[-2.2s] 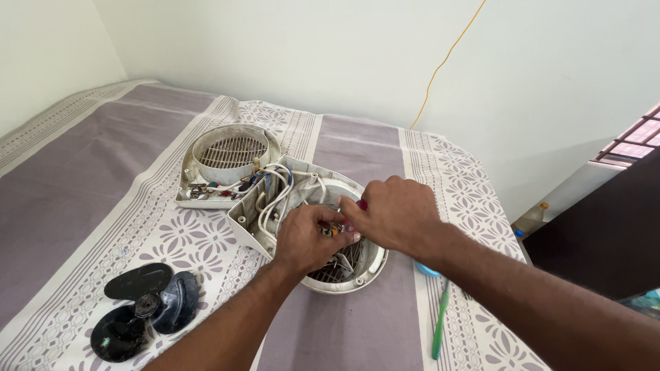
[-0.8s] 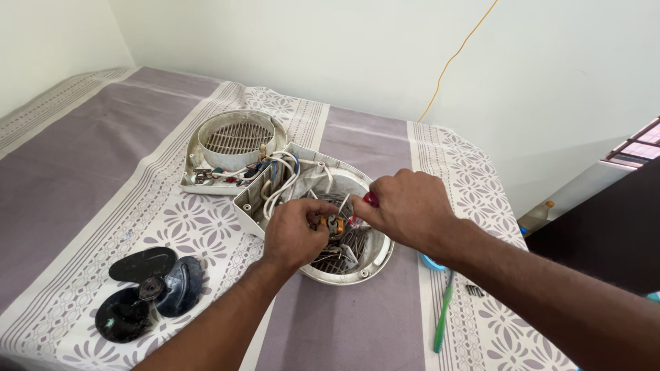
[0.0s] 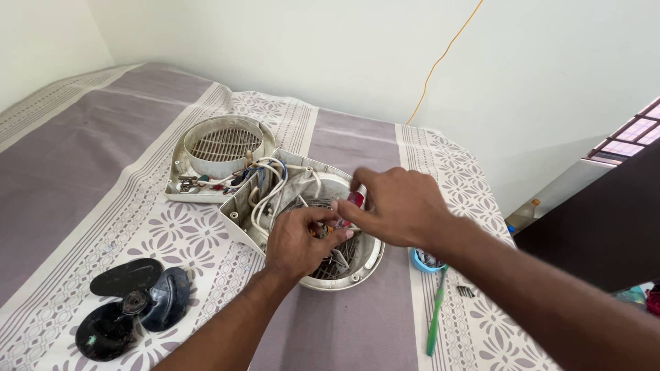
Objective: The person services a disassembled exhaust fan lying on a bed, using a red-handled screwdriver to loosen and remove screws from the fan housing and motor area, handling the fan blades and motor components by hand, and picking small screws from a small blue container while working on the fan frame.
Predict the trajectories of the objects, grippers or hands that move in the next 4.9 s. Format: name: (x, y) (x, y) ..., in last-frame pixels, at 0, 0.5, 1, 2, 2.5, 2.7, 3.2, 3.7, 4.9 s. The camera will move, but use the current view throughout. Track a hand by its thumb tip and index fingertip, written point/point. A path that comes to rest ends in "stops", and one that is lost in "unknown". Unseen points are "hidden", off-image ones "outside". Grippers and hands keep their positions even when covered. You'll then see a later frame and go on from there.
red-handled screwdriver: (350, 209) (347, 215) (348, 218) (348, 217) (349, 213) (340, 224) (342, 214) stops
right hand: (341, 209)/(367, 202) (353, 214)/(357, 196) (338, 208)/(370, 220) (351, 219)/(358, 204) (339, 210)/(365, 209) (331, 210)/(364, 222) (338, 208)/(362, 211) (351, 222)/(349, 208) (332, 197)/(366, 215)

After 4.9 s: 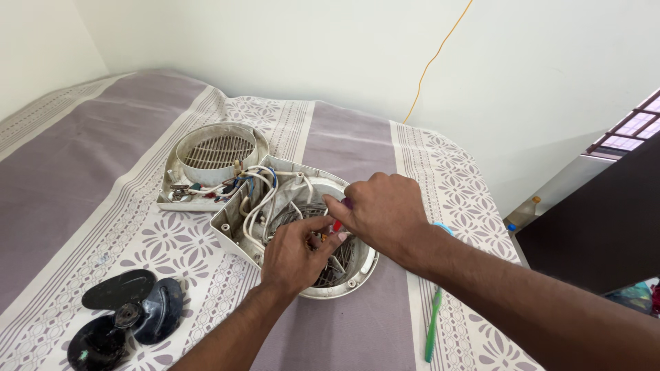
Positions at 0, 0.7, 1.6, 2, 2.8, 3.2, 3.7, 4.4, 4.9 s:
left hand: (344, 238)/(332, 222) (343, 236)/(335, 218) (346, 238)/(338, 218) (346, 238)/(338, 218) (323, 255)/(332, 219) (337, 257)/(332, 218) (349, 241)/(338, 221) (348, 259)/(339, 225) (349, 243)/(335, 225)
right hand: (327, 202)/(362, 218) (348, 217)/(334, 191) (341, 210)/(364, 210) (334, 207)/(358, 210) (342, 209)/(360, 205) (336, 210)/(361, 209) (346, 223)/(342, 203) (346, 214)/(367, 211) (338, 217)/(360, 212)

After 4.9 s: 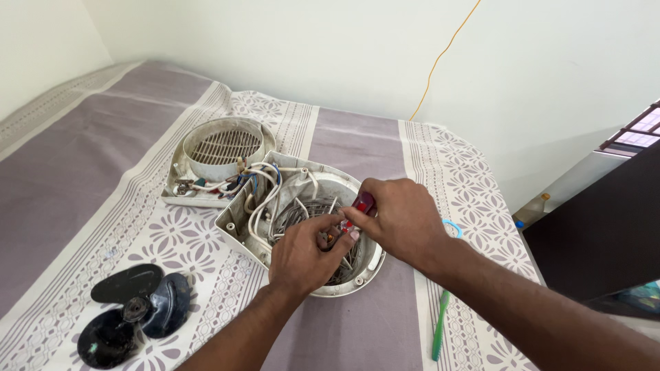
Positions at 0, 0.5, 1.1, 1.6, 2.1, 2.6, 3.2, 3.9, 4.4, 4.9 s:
red-handled screwdriver: (355, 215) (352, 214) (369, 183) (399, 158) (430, 186) (416, 237) (394, 268) (395, 270) (402, 276) (402, 276)
left hand: (356, 239)/(342, 221) (350, 232)/(338, 220) (368, 196)/(351, 188) (393, 174)/(327, 128) (414, 189)/(413, 186) (405, 253)/(399, 239) (394, 304)/(385, 286) (399, 300)/(392, 286) (386, 249)/(383, 234) (258, 239)/(209, 220)
right hand: (345, 214)/(367, 208) (342, 211)/(363, 207) (367, 170)/(388, 170) (422, 166)/(415, 166) (430, 207)/(420, 211) (413, 252)/(407, 255) (395, 289)/(393, 292) (398, 280)/(406, 282) (399, 229)/(401, 230) (368, 194)/(372, 184)

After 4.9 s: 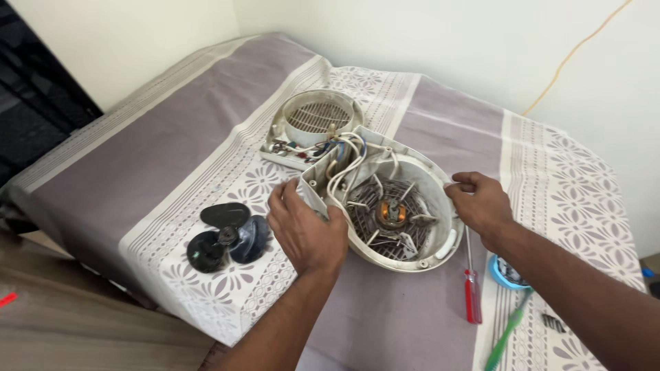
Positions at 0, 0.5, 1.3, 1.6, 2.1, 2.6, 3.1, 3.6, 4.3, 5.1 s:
white fan housing with motor: (384, 201) (382, 205) (376, 212) (374, 215) (369, 216) (363, 212) (363, 211) stops
white fan cover with round grille: (312, 126) (312, 126) (323, 123) (331, 120) (367, 118) (401, 123) (418, 127) (434, 135) stops
left hand: (330, 207)/(292, 179) (321, 199)/(310, 178) (311, 183)/(312, 161) (314, 177)/(323, 155) (327, 173)/(339, 147) (342, 164)/(359, 142) (349, 163)/(370, 143) (359, 159)/(381, 146) (361, 158)/(384, 146) (370, 160)/(373, 134)
right hand: (448, 189)/(456, 180) (458, 216)/(461, 204) (441, 248)/(452, 244) (434, 259)/(448, 258) (413, 281)/(425, 287) (381, 292)/(393, 305) (366, 292)/(382, 314) (351, 292)/(370, 326) (357, 292)/(377, 327) (363, 287)/(383, 316)

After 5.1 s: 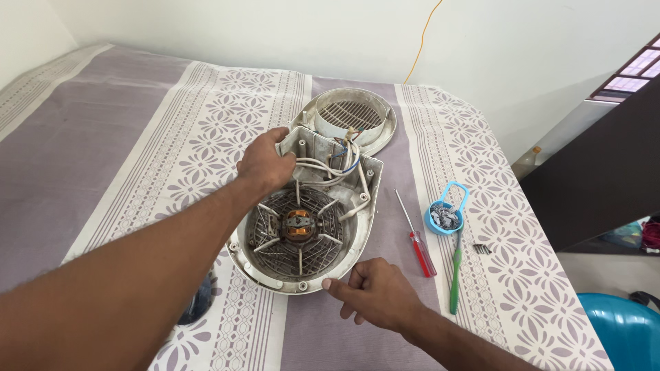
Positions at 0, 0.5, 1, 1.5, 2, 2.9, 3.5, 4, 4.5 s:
small dark screw: hidden hidden hidden hidden (445, 251) (440, 253) (452, 247) (431, 225) (384, 211)
left hand: (289, 158)/(283, 130) (324, 161)/(321, 143) (415, 198)/(413, 191) (442, 239)/(437, 233) (442, 253)/(436, 242) (438, 261)/(436, 252) (454, 258)/(447, 242) (432, 238)/(426, 222) (384, 222)/(380, 206)
right hand: (325, 285)/(352, 303) (356, 249)/(375, 271) (433, 240)/(435, 248) (470, 247)/(471, 250) (455, 256)/(452, 244) (443, 259)/(438, 250) (457, 249)/(452, 242) (436, 227)/(432, 219) (389, 211)/(388, 205)

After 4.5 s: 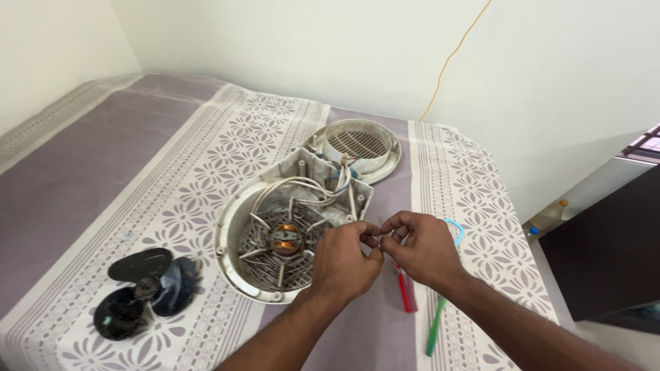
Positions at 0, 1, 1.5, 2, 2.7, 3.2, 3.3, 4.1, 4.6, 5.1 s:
small dark screw: (379, 240) (326, 232) (323, 236) (330, 242) hidden hidden hidden hidden hidden hidden
left hand: (378, 250)/(377, 234) (328, 235)/(320, 232) (324, 240)/(318, 236) (294, 240)/(294, 220) (296, 248)/(294, 223) (297, 252)/(296, 225) (296, 252)/(296, 227) (294, 252)/(295, 228) (293, 250)/(293, 226) (319, 223)/(315, 208)
right hand: (386, 241)/(387, 235) (333, 236)/(336, 230) (331, 240)/(335, 234) (340, 246)/(338, 238) (340, 257)/(341, 250) (343, 261)/(345, 253) (343, 262)/(344, 254) (341, 260)/(343, 254) (341, 258)/(342, 245) (363, 216)/(364, 202)

